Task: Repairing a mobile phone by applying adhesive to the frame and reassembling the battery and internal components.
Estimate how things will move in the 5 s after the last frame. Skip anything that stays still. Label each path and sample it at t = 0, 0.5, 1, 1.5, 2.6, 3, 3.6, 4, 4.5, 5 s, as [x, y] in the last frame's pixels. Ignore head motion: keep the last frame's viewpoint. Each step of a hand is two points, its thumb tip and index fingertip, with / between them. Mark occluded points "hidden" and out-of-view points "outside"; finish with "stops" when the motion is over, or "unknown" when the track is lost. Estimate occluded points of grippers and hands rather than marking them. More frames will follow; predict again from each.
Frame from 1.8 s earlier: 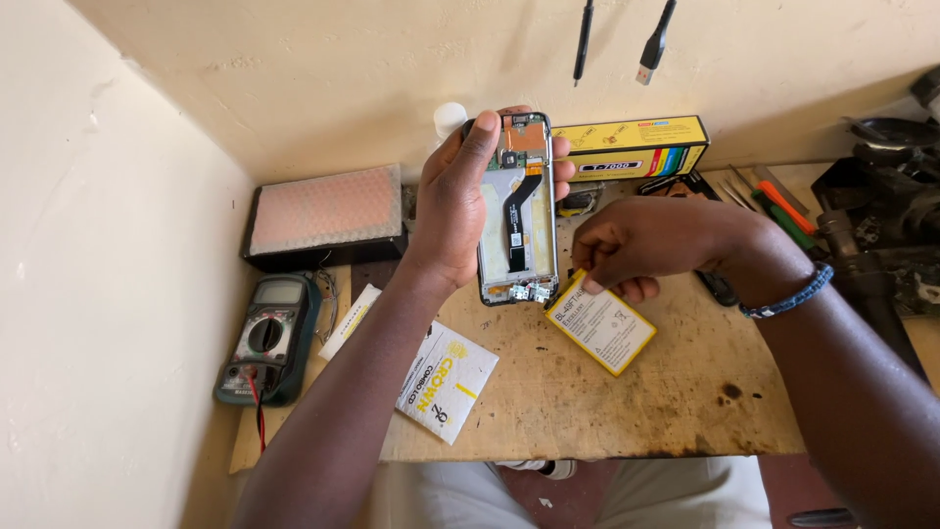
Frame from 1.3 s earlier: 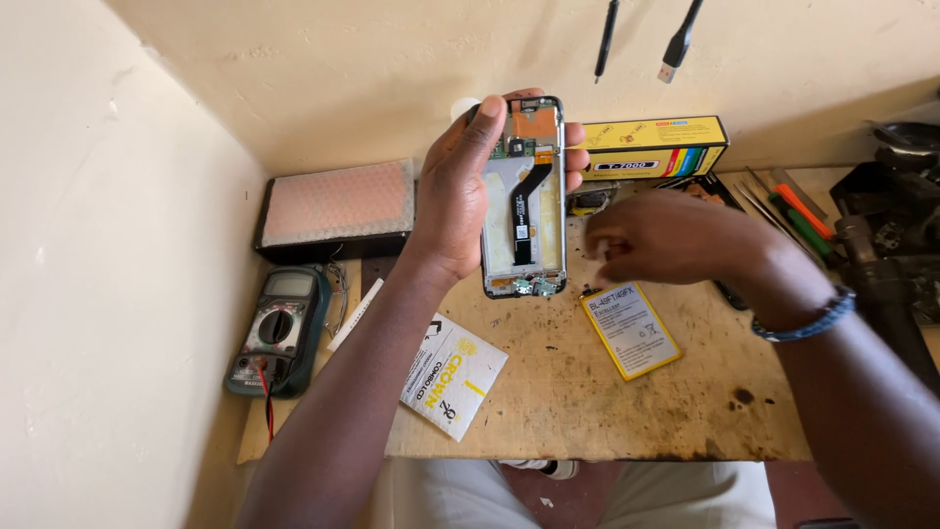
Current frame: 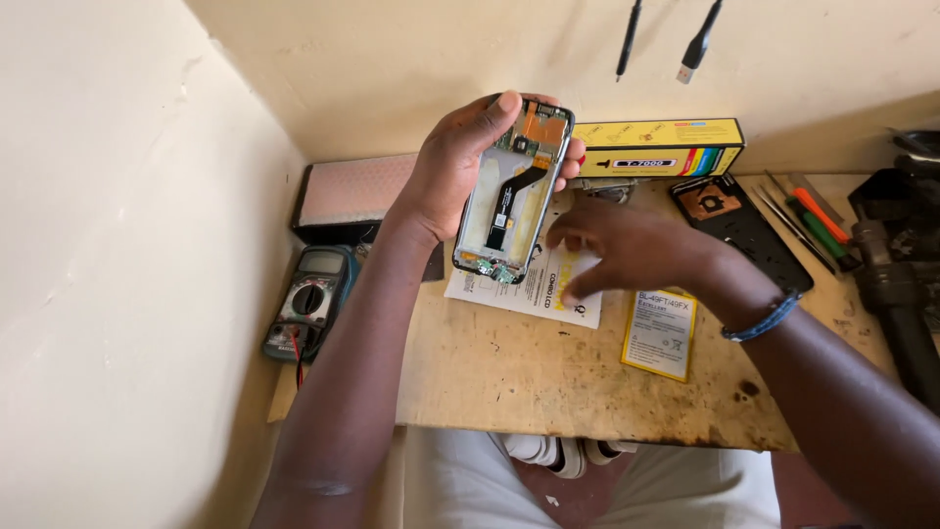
opened phone frame: [513, 191] [552, 277] [569, 296] [603, 300] [566, 280] stops
white Crown LCD packet: [529, 285] [582, 296] stops
yellow T-7000 glue box: [649, 151] [649, 151] [649, 151] [649, 151] [651, 149] [671, 139] [668, 124] [670, 120] [685, 113] [740, 78]
left hand: [517, 103]/[559, 116] [613, 210]/[607, 218] [628, 241]/[611, 231] [625, 302]/[597, 241] [585, 190]/[579, 182] [587, 165]/[590, 150] [579, 151]/[569, 143] [579, 162]/[571, 157] [539, 171]/[566, 139] [550, 131]/[548, 120]
right hand: [568, 294]/[555, 255] [634, 248]/[628, 237] [646, 260]/[639, 253] [651, 259]/[643, 249] [650, 187]/[651, 125] [681, 170]/[665, 105] [691, 145]/[677, 85] [691, 134]/[685, 75] [689, 131]/[697, 68] [778, 72]/[787, 31]

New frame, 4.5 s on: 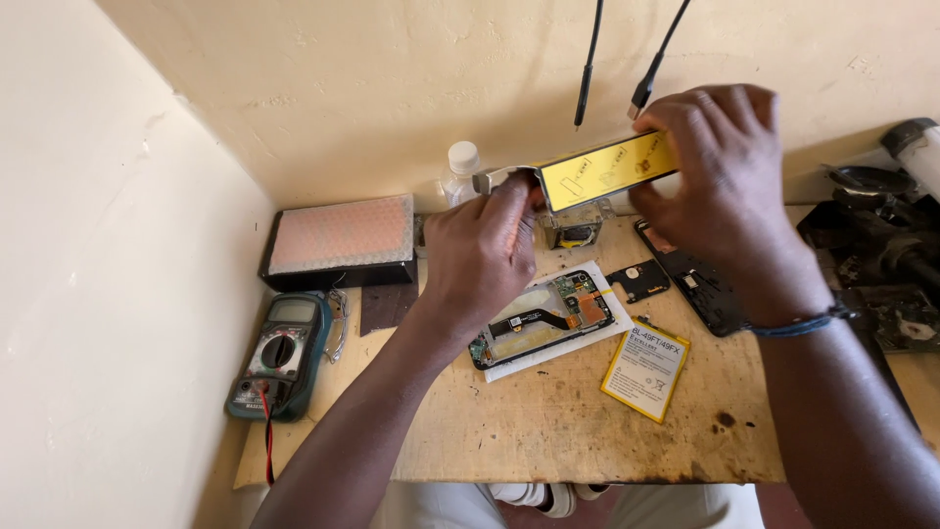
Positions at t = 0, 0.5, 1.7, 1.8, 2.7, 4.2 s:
yellow T-7000 glue box: [639, 159] [686, 126] [586, 196] [579, 204] stops
yellow T-7000 glue tube: hidden [572, 157] [590, 152] [593, 144] [612, 152] [615, 179]
small black glue cap: hidden [516, 167] [486, 159] [486, 157] hidden hidden
left hand: [506, 216]/[529, 186] [513, 180]/[510, 170] [477, 163]/[497, 168] [483, 166]/[503, 173] [510, 170]/[526, 214] [548, 226]/[529, 238]
right hand: [644, 174]/[646, 118] [719, 120]/[723, 85] [622, 197]/[644, 167] [608, 204]/[626, 169] [605, 131]/[581, 143] [605, 157]/[608, 188]

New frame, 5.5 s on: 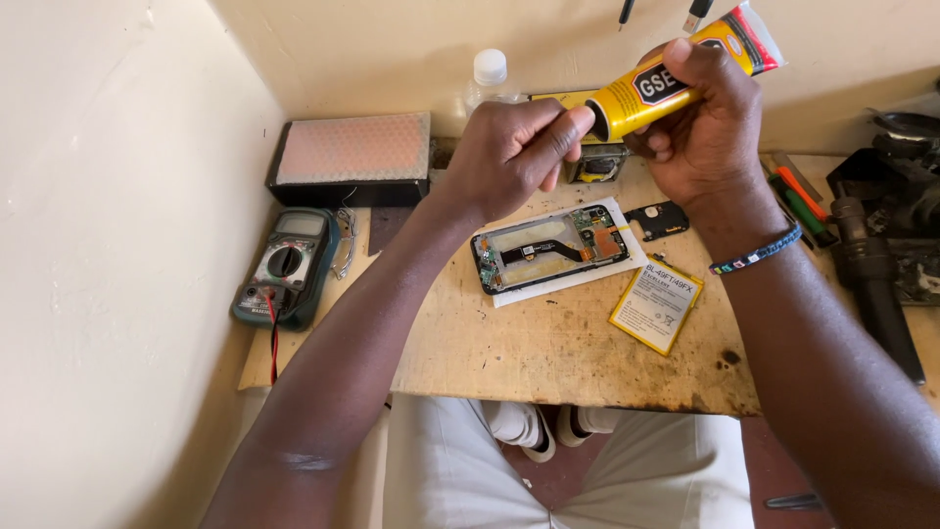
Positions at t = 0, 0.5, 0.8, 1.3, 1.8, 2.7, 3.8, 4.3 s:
yellow T-7000 glue tube: [681, 73] [705, 61] [612, 132] [576, 163] [574, 162] [591, 150] [560, 167] [557, 170]
small black glue cap: hidden [571, 115] [511, 64] [502, 62] [505, 62] [512, 66] [520, 73] [521, 75]
left hand: [584, 125]/[572, 165] [565, 101]/[563, 157] [494, 69]/[520, 111] [480, 63]/[512, 109] [484, 62]/[516, 108] [494, 64]/[523, 112] [506, 70]/[527, 120] [504, 71]/[526, 121]
right hand: [672, 50]/[659, 84] [709, 34]/[691, 75] [573, 142]/[577, 141] [534, 179]/[530, 165] [533, 177]/[529, 165] [555, 167]/[582, 156] [523, 177]/[542, 182] [519, 183]/[543, 193]

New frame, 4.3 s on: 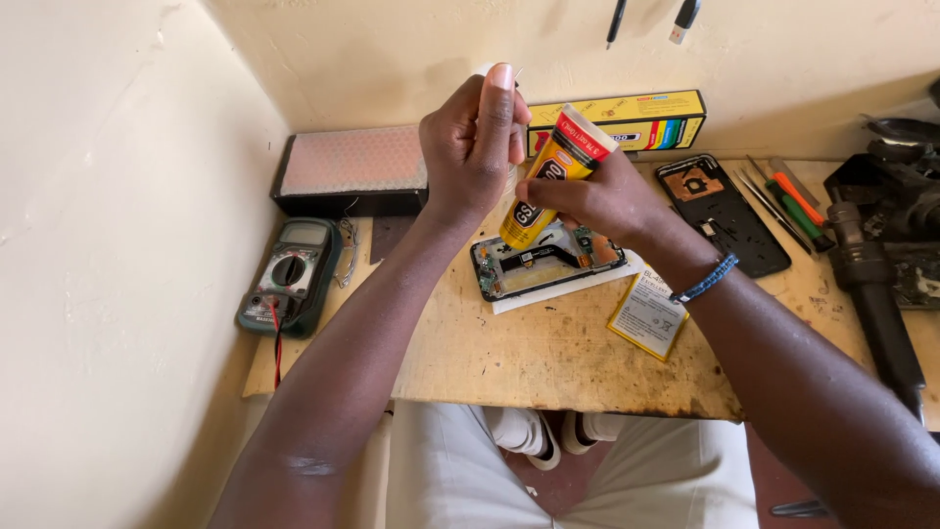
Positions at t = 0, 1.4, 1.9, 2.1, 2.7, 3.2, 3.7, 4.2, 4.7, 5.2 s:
yellow T-7000 glue tube: [555, 176] [579, 190] [566, 196] [577, 194] [578, 191] [742, 40] [659, 102] [620, 168] [631, 153] [697, 44]
small black glue cap: [517, 85] [516, 82] [516, 82] [517, 85] [519, 86] [540, 80] [518, 70] [518, 72] [522, 73] [545, 106]
left hand: [500, 82]/[523, 129] [499, 81]/[521, 128] [503, 80]/[525, 127] [503, 83]/[524, 129] [504, 83]/[526, 127] [554, 101]/[552, 81] [534, 88]/[529, 72] [537, 85]/[532, 74] [539, 88]/[533, 77] [565, 115]/[571, 113]
right hand: [518, 189]/[542, 198] [549, 208]/[552, 195] [542, 215]/[554, 209] [548, 212]/[545, 193] [547, 209]/[563, 198] outside/[717, 45] [642, 135]/[612, 116] [615, 198]/[587, 178] [618, 186]/[610, 162] [731, 3]/[712, 12]

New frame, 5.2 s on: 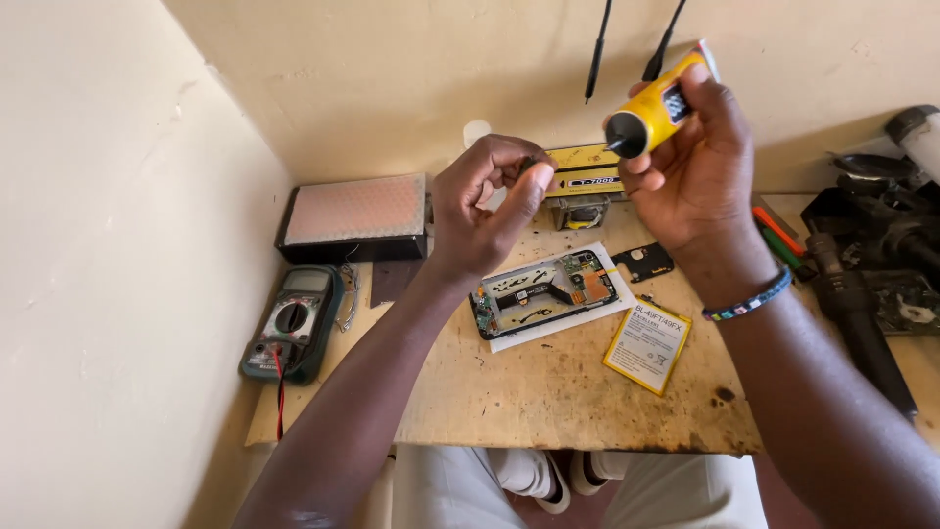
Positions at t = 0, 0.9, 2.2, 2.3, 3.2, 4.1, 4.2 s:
yellow T-7000 glue tube: [661, 106] [647, 120] [666, 104] [675, 100] [691, 93] stops
small black glue cap: [526, 166] [545, 175] [552, 179] stops
left hand: [544, 173]/[550, 171] [562, 186]/[555, 181] [570, 190]/[563, 186] [572, 190]/[568, 189] [564, 184]/[548, 188] stops
right hand: [686, 73]/[672, 77] [646, 97]/[640, 118] [655, 91]/[649, 103] [661, 84]/[655, 102] [657, 89]/[666, 97] stops

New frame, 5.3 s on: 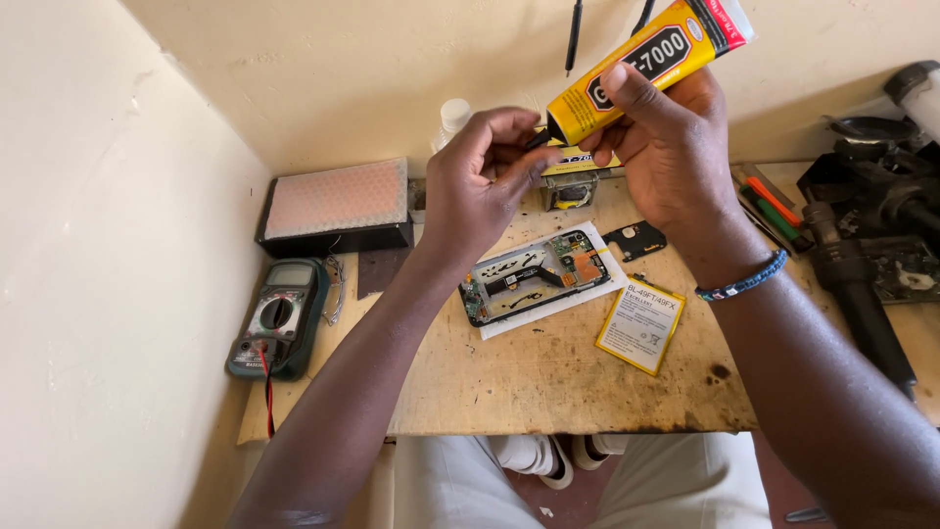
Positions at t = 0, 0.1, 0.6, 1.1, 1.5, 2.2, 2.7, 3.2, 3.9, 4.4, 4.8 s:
yellow T-7000 glue box: [587, 157] [587, 157] [587, 157] [587, 157] [587, 157] [587, 157] [572, 155] [593, 135] [626, 101] [616, 109] [622, 111]
yellow T-7000 glue tube: [646, 68] [642, 69] [627, 75] [623, 80] [620, 80] [598, 85] [535, 60] [487, 68] [478, 97] [456, 92] [453, 81]
small black glue cap: [535, 141] [540, 139] [524, 139] [521, 137] [523, 129] [501, 149] [430, 121] [383, 112] [368, 107] [345, 99] [352, 89]
left hand: [558, 165]/[536, 122] [545, 154]/[549, 138] [537, 151]/[529, 135] [531, 150]/[523, 129] [522, 138]/[527, 128] [554, 159]/[533, 116] [478, 117]/[466, 81] [434, 114]/[409, 71] [417, 97]/[396, 86] [384, 69]/[387, 102] [409, 82]/[392, 77]
right hand: [609, 71]/[611, 87] [606, 72]/[603, 88] [603, 72]/[595, 92] [597, 81]/[590, 93] [594, 76]/[590, 90] [569, 99]/[575, 105] [571, 166]/[564, 108] [594, 154]/[584, 95] [617, 108]/[631, 56] [607, 119]/[617, 67] [610, 127]/[618, 70]

